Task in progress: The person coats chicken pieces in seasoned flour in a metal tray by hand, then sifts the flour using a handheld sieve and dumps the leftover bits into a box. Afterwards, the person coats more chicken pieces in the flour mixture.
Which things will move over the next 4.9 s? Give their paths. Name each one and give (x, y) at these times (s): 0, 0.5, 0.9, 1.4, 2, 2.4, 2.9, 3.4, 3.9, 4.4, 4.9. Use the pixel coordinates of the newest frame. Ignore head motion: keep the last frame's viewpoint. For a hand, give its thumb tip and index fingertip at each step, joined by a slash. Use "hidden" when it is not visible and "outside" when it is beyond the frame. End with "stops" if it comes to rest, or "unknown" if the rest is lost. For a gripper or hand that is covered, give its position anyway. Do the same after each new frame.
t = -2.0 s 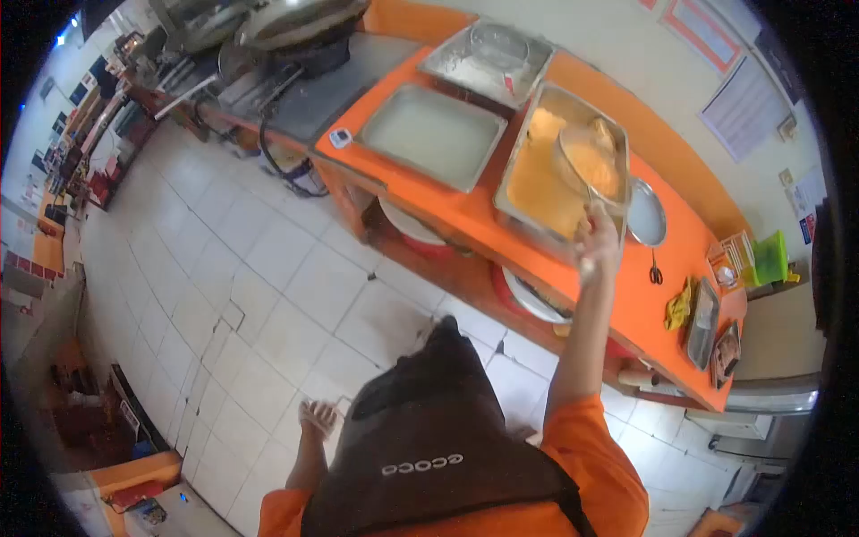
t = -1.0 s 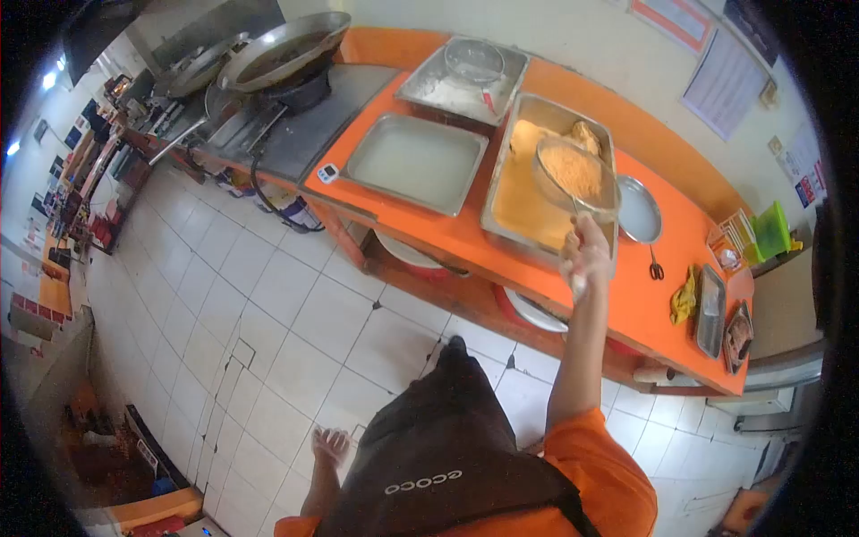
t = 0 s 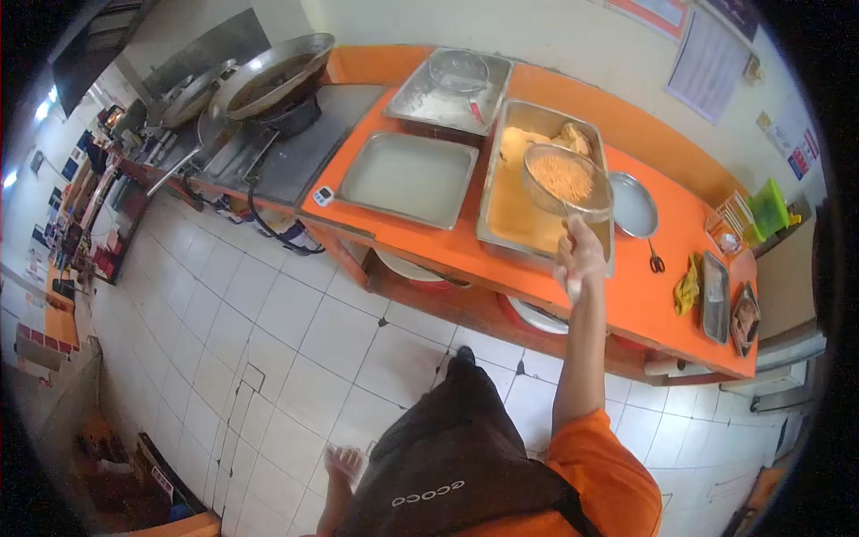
round mesh sieve with red and white handle: (566, 181) (569, 158) (573, 162) (573, 178) (571, 171) (576, 168) (571, 164) (570, 160) (567, 171) (552, 176) (541, 172)
left hand: (324, 445)/(339, 443) (322, 449)/(337, 446) (326, 452)/(340, 448) (329, 445)/(341, 442) (332, 443)/(344, 443) (333, 443)/(343, 444) (326, 439)/(339, 437) (327, 437)/(341, 437) (316, 403)/(329, 405) (305, 432)/(317, 432) (323, 488)/(335, 485)
right hand: (578, 217)/(565, 222) (569, 216)/(563, 217) (578, 215)/(567, 220) (577, 219)/(574, 220) (584, 216)/(571, 219) (576, 216)/(567, 216) (576, 209)/(563, 215) (565, 217)/(564, 214) (573, 218)/(564, 224) (568, 222)/(562, 225) (563, 205)/(542, 204)

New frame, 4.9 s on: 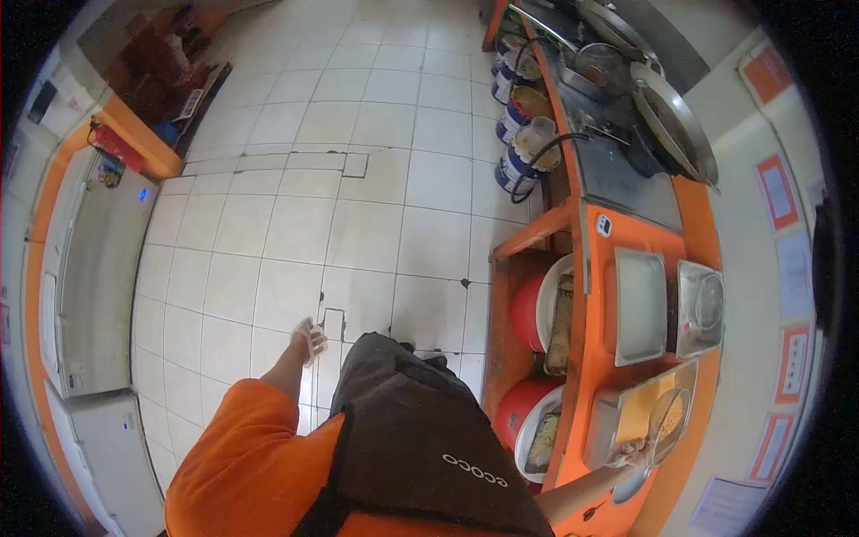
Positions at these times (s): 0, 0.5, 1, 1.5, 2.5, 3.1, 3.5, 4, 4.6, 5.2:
round mesh sieve with red and white handle: (670, 424) (678, 423) (661, 400) (641, 428) (670, 450) (664, 449) (678, 447) (661, 462) outside outside
left hand: (309, 319)/(314, 326) (310, 304)/(315, 312) (322, 314)/(325, 325) (310, 324)/(308, 333) (403, 291)/(398, 294) (383, 267)/(380, 272) (386, 267)/(386, 279) (397, 281)/(395, 277) (459, 363)/(448, 353) (462, 453)/(458, 435)
right hand: (649, 446)/(649, 432) (661, 444)/(660, 432) (648, 426)/(646, 421) (639, 437)/(637, 431) (638, 458)/(638, 456) (628, 458)/(631, 455) (635, 454)/(644, 451) (622, 476)/(622, 469) outside (358, 523)/(358, 524)

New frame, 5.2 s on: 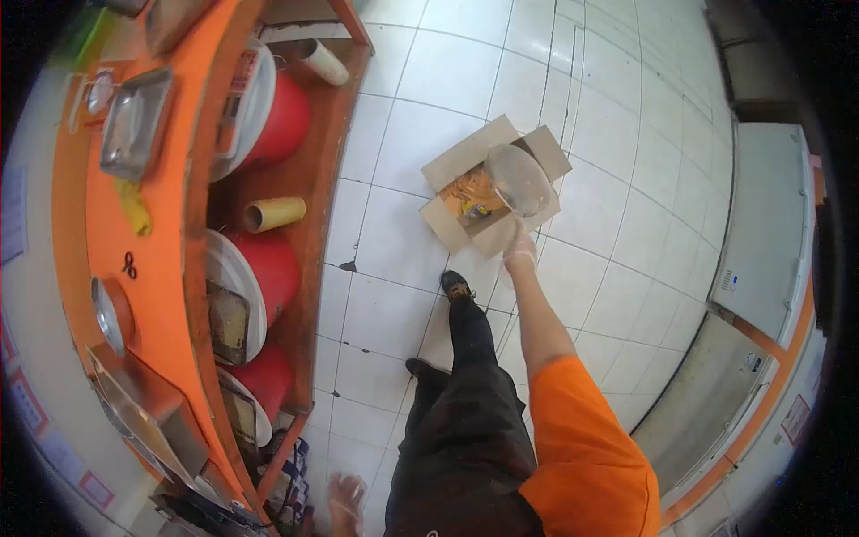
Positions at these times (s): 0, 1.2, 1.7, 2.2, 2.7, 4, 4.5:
round mesh sieve with red and white handle: (519, 180) (505, 191) (56, 370) (91, 442) (151, 459) (146, 471) (146, 471)
left hand: (333, 479)/(338, 472) (315, 487)/(324, 481) (296, 484)/(304, 475) (207, 522)/(212, 520) (171, 512)/(171, 509) (178, 508)/(178, 506) (157, 495)/(156, 492)
right hand: (515, 235)/(518, 222) (464, 314)/(470, 305) (121, 386)/(119, 378) (100, 417)/(100, 407) (115, 406)/(115, 400) (100, 379)/(99, 372) (95, 389)/(92, 380)

